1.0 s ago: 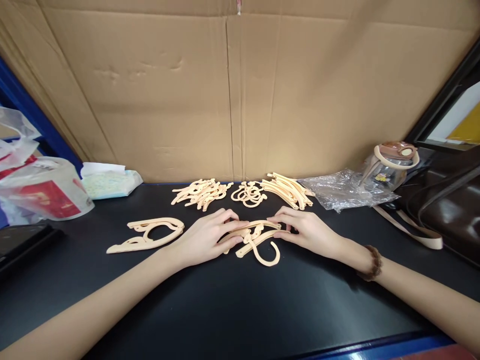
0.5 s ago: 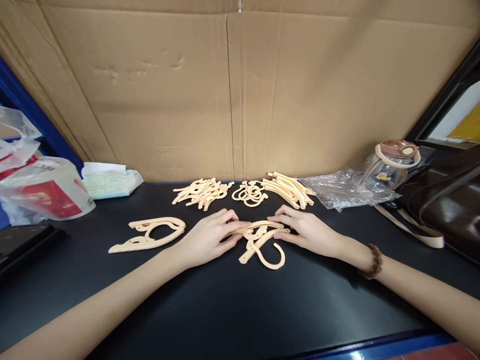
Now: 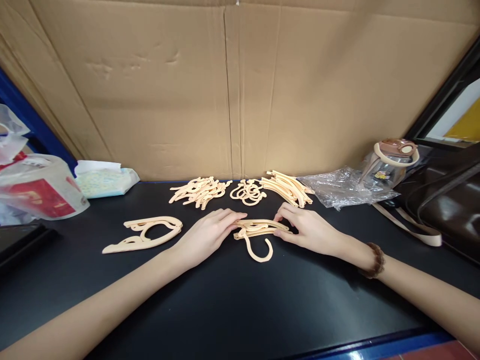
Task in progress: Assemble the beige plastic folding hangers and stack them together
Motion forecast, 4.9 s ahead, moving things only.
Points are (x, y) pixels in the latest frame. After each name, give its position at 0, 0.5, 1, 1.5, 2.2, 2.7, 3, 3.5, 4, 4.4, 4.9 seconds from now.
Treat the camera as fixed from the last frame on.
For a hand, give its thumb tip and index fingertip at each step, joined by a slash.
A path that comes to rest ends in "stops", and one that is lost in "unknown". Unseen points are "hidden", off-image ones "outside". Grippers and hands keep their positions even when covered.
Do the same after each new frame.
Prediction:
beige plastic hanger hook: (259, 258) (259, 258) (253, 258) (256, 234) (275, 233) (243, 232) (255, 238) (285, 207) (287, 202) (288, 200) (287, 197)
beige curved hanger arm: (261, 232) (266, 228) (264, 229) (264, 229) (264, 229) (264, 229) (264, 229) (264, 229) (264, 229) (266, 229) (258, 258)
beige hanger end clip: (251, 229) (251, 224) hidden hidden hidden hidden hidden (236, 225) stops
left hand: (237, 226)/(247, 218) (237, 225)/(244, 222) (245, 231)/(251, 230) (255, 241)/(259, 241) (266, 279)/(268, 226) (251, 230)/(242, 244) (258, 237)/(262, 244) (235, 227)/(240, 221) (225, 222)/(230, 223) (245, 238)/(244, 240) (244, 230)/(238, 236)
right hand: (276, 231)/(278, 227) (276, 223)/(282, 213) (257, 265)/(261, 265) (270, 231)/(267, 236) (265, 240)/(259, 226) (262, 240)/(255, 233) (259, 246)/(269, 261) (288, 193)/(285, 208) (281, 201)/(285, 209) (284, 196)/(279, 203) (283, 201)/(278, 208)

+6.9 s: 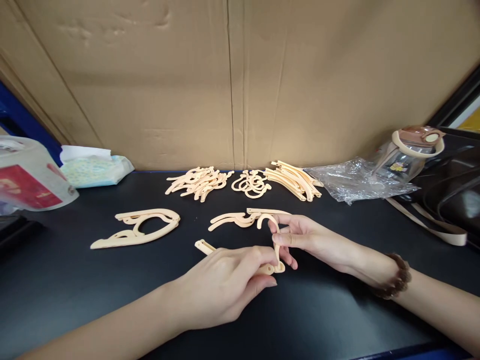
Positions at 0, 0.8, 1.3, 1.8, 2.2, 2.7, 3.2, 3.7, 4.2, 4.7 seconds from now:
beige plastic hanger hook: (275, 228) (283, 215) (241, 191) (241, 190) (239, 191) (239, 188) (246, 192) (253, 196) (248, 192) (252, 188)
beige curved hanger arm: (233, 262) (226, 247) (226, 222) (226, 229) (225, 232) (221, 235) (218, 242) (221, 249) (227, 241) (233, 234)
beige curved hanger arm: (270, 211) (270, 211) (277, 213) (285, 194) (298, 198) (265, 228) (264, 228) (269, 233) (270, 230) (267, 234)
left hand: (268, 279)/(275, 270) (259, 250)/(260, 245) (244, 214)/(239, 209) (248, 213)/(248, 213) (247, 213)/(248, 215) (241, 205)/(247, 207) (245, 209)/(253, 213) (253, 224)/(260, 228) (252, 222)/(257, 217) (253, 220)/(259, 211)
right hand: (272, 238)/(276, 238) (273, 227)/(284, 232) (281, 218)/(277, 212) (289, 205)/(280, 180) (283, 216)/(282, 220) (274, 234)/(270, 240) (275, 233)/(266, 226) (278, 235)/(281, 232) (274, 233)/(282, 236) (267, 237)/(282, 250)

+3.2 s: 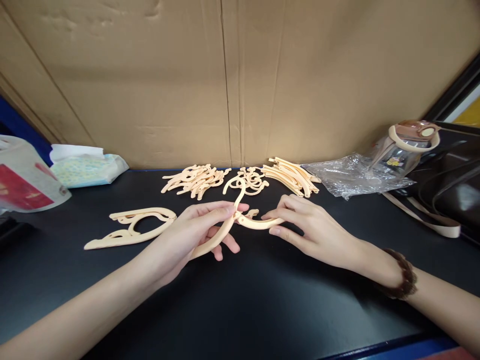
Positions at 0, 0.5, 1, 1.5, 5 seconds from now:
beige plastic hanger hook: (242, 189) (249, 192) (245, 189) (248, 185) (277, 163)
beige curved hanger arm: (215, 240) (217, 247) (224, 239) (229, 231) (230, 201)
beige curved hanger arm: (261, 225) (266, 229) (267, 227) (264, 230) (278, 206)
left hand: (241, 206)/(249, 210) (250, 221)/(257, 225) (248, 219)/(254, 213) (249, 217)/(256, 208) unknown
right hand: (273, 229)/(264, 223) (275, 232)/(278, 228) (271, 230)/(280, 232) (264, 234)/(279, 246) (284, 215)/(289, 229)

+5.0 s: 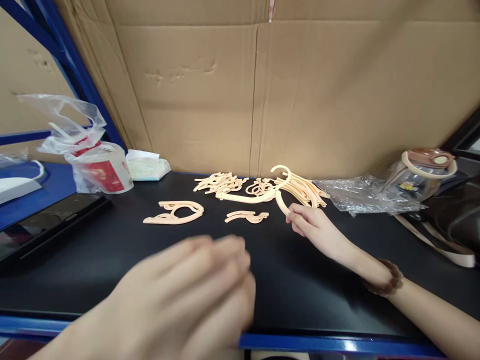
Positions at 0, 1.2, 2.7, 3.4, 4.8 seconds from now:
beige plastic hanger hook: (286, 173) (325, 187) (317, 185) (315, 175) (312, 202)
beige curved hanger arm: (247, 199) hidden (350, 242) (337, 222) (352, 249)
beige curved hanger arm: (284, 207) (278, 214) (281, 217) (281, 228) (278, 231)
beige hanger end clip: (246, 218) (251, 216) (250, 219) (245, 243) (248, 231)
right hand: (289, 214)/(292, 226) (282, 218)/(274, 211) (279, 224)/(278, 223) (282, 233)/(277, 226) (273, 238)/(280, 243)

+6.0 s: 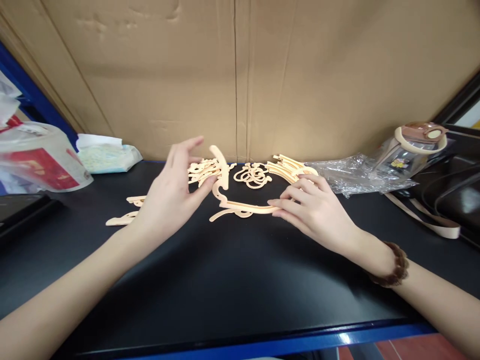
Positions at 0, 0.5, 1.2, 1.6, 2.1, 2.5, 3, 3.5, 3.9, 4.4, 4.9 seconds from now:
beige plastic hanger hook: (309, 171) (309, 175) (263, 193) (256, 213) (251, 208) (246, 238) (244, 236) (246, 234) (239, 228) (228, 218) (214, 199)
beige curved hanger arm: hidden hidden hidden (286, 208) (270, 237) (267, 274) (264, 269) (259, 267) (256, 261) (267, 250) (250, 218)
beige curved hanger arm: (255, 209) (265, 210) (248, 215) (246, 221) (234, 227) (218, 252) (217, 249) (221, 267) (217, 247) (212, 224) (196, 207)
beige hanger end clip: (221, 172) (239, 201) (236, 198) (241, 200) (230, 206) (231, 221) (229, 221) (227, 216) (226, 213) (224, 208) (202, 192)
beige hanger end clip: (234, 213) (234, 213) (234, 213) (234, 213) (234, 213) (234, 213) (263, 202) (265, 209) (274, 219) (285, 207) (280, 204)
left hand: (216, 176)/(210, 147) (234, 205)/(234, 200) (225, 194)/(240, 191) (236, 193)/(239, 179) (227, 192)/(229, 198) (238, 205)/(234, 203) (232, 210)/(231, 202) (252, 254)/(252, 210) (246, 236)/(253, 204) (286, 257)/(277, 242) (258, 221)/(255, 222)
right hand: (277, 209)/(273, 205) (276, 211)/(273, 199) (278, 213)/(271, 203) (269, 238)/(249, 214) (267, 241)/(252, 222) (265, 232)/(251, 213) (283, 208)/(269, 208) (279, 215)/(266, 214) (276, 219)/(276, 221) (295, 201)/(290, 210) (284, 210)/(268, 213)

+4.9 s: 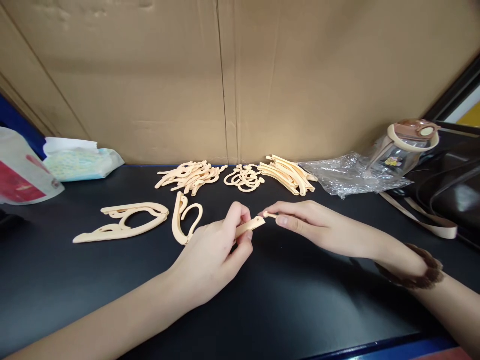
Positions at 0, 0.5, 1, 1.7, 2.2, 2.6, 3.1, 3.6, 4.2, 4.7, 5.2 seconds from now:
beige plastic hanger hook: (198, 210) (197, 211) (199, 210) (212, 212) (217, 214) (220, 214) (220, 207) (220, 209) (220, 209) (220, 210) (246, 224)
beige curved hanger arm: (240, 230) (242, 233) (243, 236) (239, 240) (241, 246) (245, 250) (245, 235) (257, 249) (261, 247) (258, 234) (270, 238)
beige curved hanger arm: (176, 221) (178, 223) (180, 224) (193, 221) (193, 221) (189, 220) (189, 216) (194, 220) (194, 220) (193, 223) (226, 254)
beige hanger end clip: (184, 203) (184, 204) (186, 203) (206, 198) (210, 200) (202, 199) (197, 199) (199, 209) (199, 209) (196, 215) (215, 234)
beige hanger end clip: (271, 215) (270, 222) (271, 224) (277, 234) (275, 242) (275, 250) (276, 223) (273, 232) (269, 229) (269, 219) (266, 217)
left hand: (248, 233)/(245, 235) (259, 232)/(257, 228) (261, 234)/(260, 228) (262, 235)/(263, 240) (263, 242)/(262, 246) (262, 248)/(263, 251) (257, 237)/(262, 235) (262, 250)/(268, 236) (253, 238)/(257, 218) (249, 239)/(258, 235) (215, 222)/(242, 198)
right hand: (276, 221)/(260, 223) (275, 223)/(275, 242) (271, 234)/(281, 244) (268, 249)/(277, 240) (270, 248)/(287, 245) (269, 254)/(290, 251) (274, 224)/(274, 225) (278, 220)/(273, 217) (269, 255)/(262, 220) (275, 224)/(276, 218) (279, 214)/(271, 194)

